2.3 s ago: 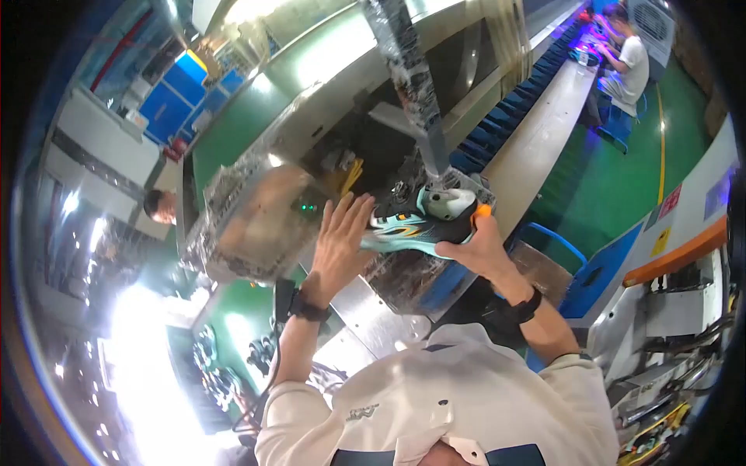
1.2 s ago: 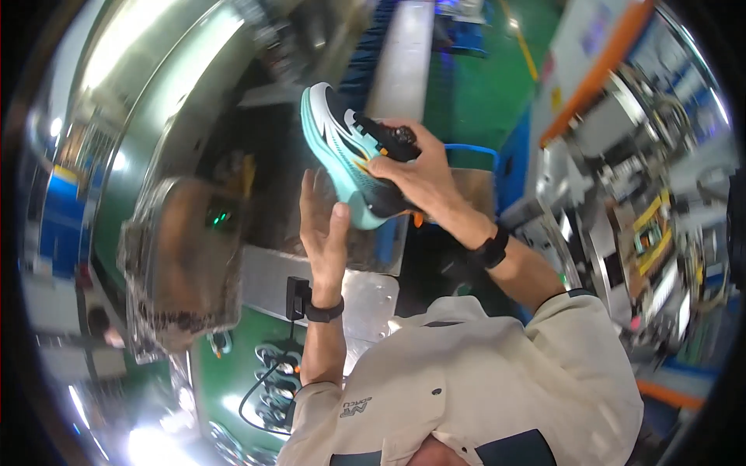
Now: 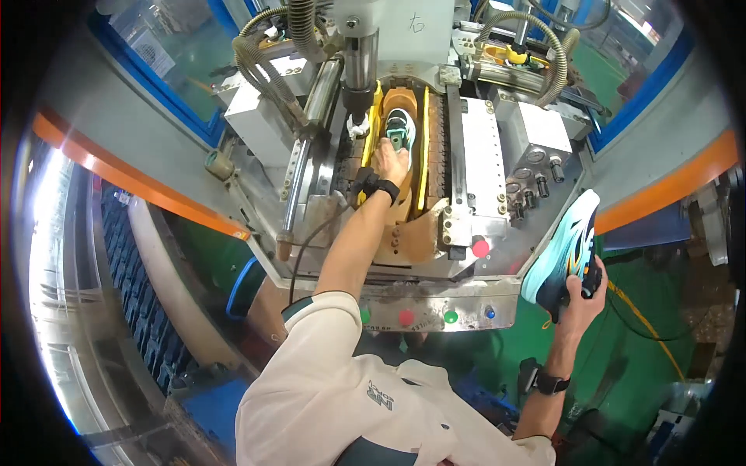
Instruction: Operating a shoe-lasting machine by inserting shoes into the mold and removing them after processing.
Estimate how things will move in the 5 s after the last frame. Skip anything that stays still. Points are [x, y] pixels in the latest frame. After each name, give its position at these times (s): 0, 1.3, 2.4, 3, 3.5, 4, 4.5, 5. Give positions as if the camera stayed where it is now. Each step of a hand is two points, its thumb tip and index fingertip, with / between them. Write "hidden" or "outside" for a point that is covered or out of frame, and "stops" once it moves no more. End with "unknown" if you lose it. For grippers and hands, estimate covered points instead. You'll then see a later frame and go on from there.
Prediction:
turquoise and black sneaker: [564, 256] [394, 152] [394, 152] [394, 152] [394, 152] hidden hidden hidden
turquoise and black sneaker: [399, 130] [261, 425] outside outside outside outside outside outside
left hand: [407, 149]/[393, 146] [300, 412]/[304, 404] outside [347, 450]/[352, 458] [348, 451]/[352, 458] outside outside outside
right hand: [574, 271]/[592, 253] [348, 301]/[342, 296] [355, 284]/[355, 278] [356, 277]/[357, 271] [350, 277]/[349, 269] [166, 383]/[161, 376] [151, 392]/[145, 388] unknown

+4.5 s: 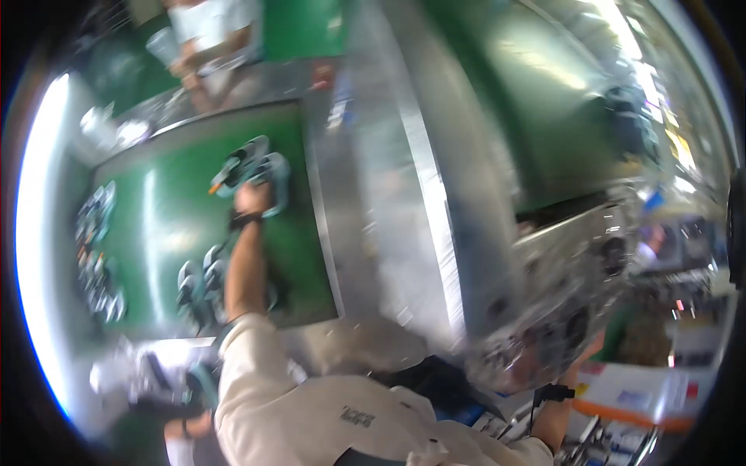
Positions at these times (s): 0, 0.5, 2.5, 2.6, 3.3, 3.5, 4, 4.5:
turquoise and black sneaker: hidden hidden outside outside [537, 452] [528, 427] [465, 434] [346, 338]
turquoise and black sneaker: [268, 183] [259, 159] hidden hidden hidden hidden [293, 247] [293, 247]
turquoise and black sneaker: [629, 122] [629, 122] outside outside outside outside outside outside
left hand: [269, 184]/[262, 192] [270, 184]/[255, 181] outside outside [538, 448]/[535, 445] [521, 430]/[518, 424] [452, 440]/[451, 434] [335, 342]/[332, 339]
right hand: [594, 318]/[600, 312] [624, 111]/[631, 65] outside outside outside outside [469, 435]/[473, 433] [516, 411]/[521, 408]

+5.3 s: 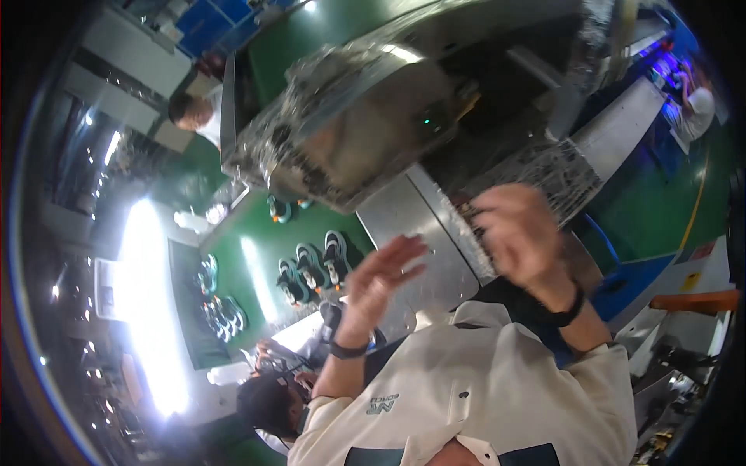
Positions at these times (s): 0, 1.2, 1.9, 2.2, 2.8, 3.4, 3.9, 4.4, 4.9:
turquoise and black sneaker: [632, 451] [632, 451] [632, 451] [632, 451] [632, 451] [632, 451] [634, 444] [629, 445] [592, 370]
turquoise and black sneaker: hidden outside [561, 200] [561, 204] [600, 251] outside outside [627, 455] [634, 453]
left hand: [384, 278]/[403, 236] outside [492, 166]/[473, 145] [510, 208]/[489, 167] [514, 230]/[507, 182] [626, 454]/[630, 445] [625, 445]/[633, 435] [633, 425]/[633, 415] [568, 369]/[562, 354]
right hand: [490, 230]/[492, 222] [557, 177]/[567, 173] [542, 237]/[564, 197] [564, 246]/[584, 174] [552, 243]/[590, 215] outside outside [631, 455]/[626, 461] [621, 421]/[627, 419]

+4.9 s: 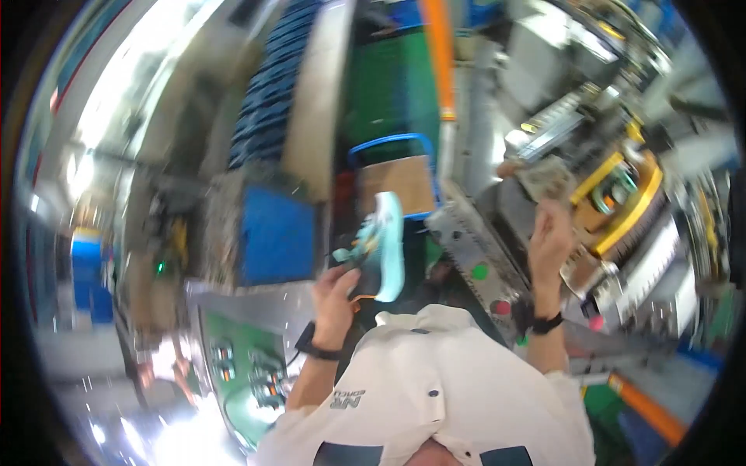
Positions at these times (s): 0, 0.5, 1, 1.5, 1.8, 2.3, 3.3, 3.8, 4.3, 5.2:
turquoise and black sneaker: [375, 248] [336, 321] [268, 338] [266, 350] stops
turquoise and black sneaker: [113, 258] [113, 258] [113, 258] [113, 258] [113, 258] [109, 263] [155, 242] [214, 246] [209, 240] [639, 342]
left hand: [353, 272]/[352, 266] [333, 337]/[335, 334] [270, 342]/[275, 347] [162, 351]/[166, 351] [110, 305]/[116, 310] [114, 268]/[115, 274] [162, 275]/[139, 256] [232, 256]/[204, 239] [223, 251]/[188, 238] [618, 226]/[608, 206]
right hand: [546, 211]/[550, 201] [480, 235]/[478, 228] [373, 169]/[376, 157] [250, 156]/[255, 145] [251, 165]/[254, 154] [236, 180]/[234, 167] [194, 211]/[189, 172] [223, 249]/[201, 226] [221, 241]/[209, 220] [626, 344]/[648, 337]

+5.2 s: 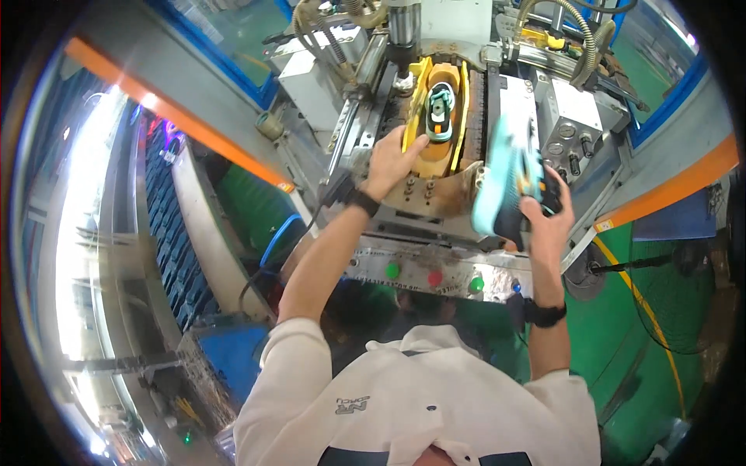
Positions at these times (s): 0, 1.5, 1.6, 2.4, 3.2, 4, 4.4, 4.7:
turquoise and black sneaker: [439, 112] [299, 335] [310, 348] [324, 448] [320, 459] stops
turquoise and black sneaker: [515, 184] [437, 110] stops
turquoise and black sneaker: hidden hidden hidden hidden outside outside [137, 457] [199, 397]
left hand: [426, 138]/[412, 134] [307, 349]/[304, 340] [317, 362]/[316, 355] [323, 447]/[331, 452] outside outside outside [176, 427]/[187, 422]
right hand: [524, 197]/[543, 169] [367, 240]/[360, 234] [368, 254]/[363, 249] [257, 286]/[252, 279] [188, 330]/[193, 319] [189, 349]/[185, 344] [179, 358]/[163, 345] [196, 398]/[169, 383]

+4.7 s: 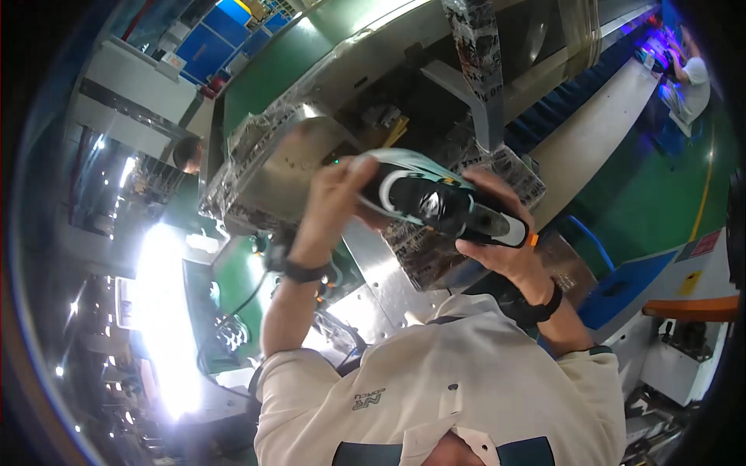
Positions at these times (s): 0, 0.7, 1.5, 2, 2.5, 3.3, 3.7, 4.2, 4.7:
turquoise and black sneaker: [622, 459] [622, 459] [622, 459] [622, 459] [617, 460] [578, 382] [567, 408] [565, 401] [548, 396]
turquoise and black sneaker: [441, 200] [454, 207] [578, 429] outside hidden outside stops
left hand: [369, 161]/[383, 170] [440, 226]/[413, 187] [561, 434]/[579, 413] outside/[628, 454] [620, 460]/[623, 454] [563, 390]/[567, 377] [553, 416]/[557, 402] [551, 407]/[555, 395] [536, 400]/[537, 391]
right hand: [459, 246]/[480, 178] [458, 221]/[463, 183] [547, 446]/[591, 442] outside unknown

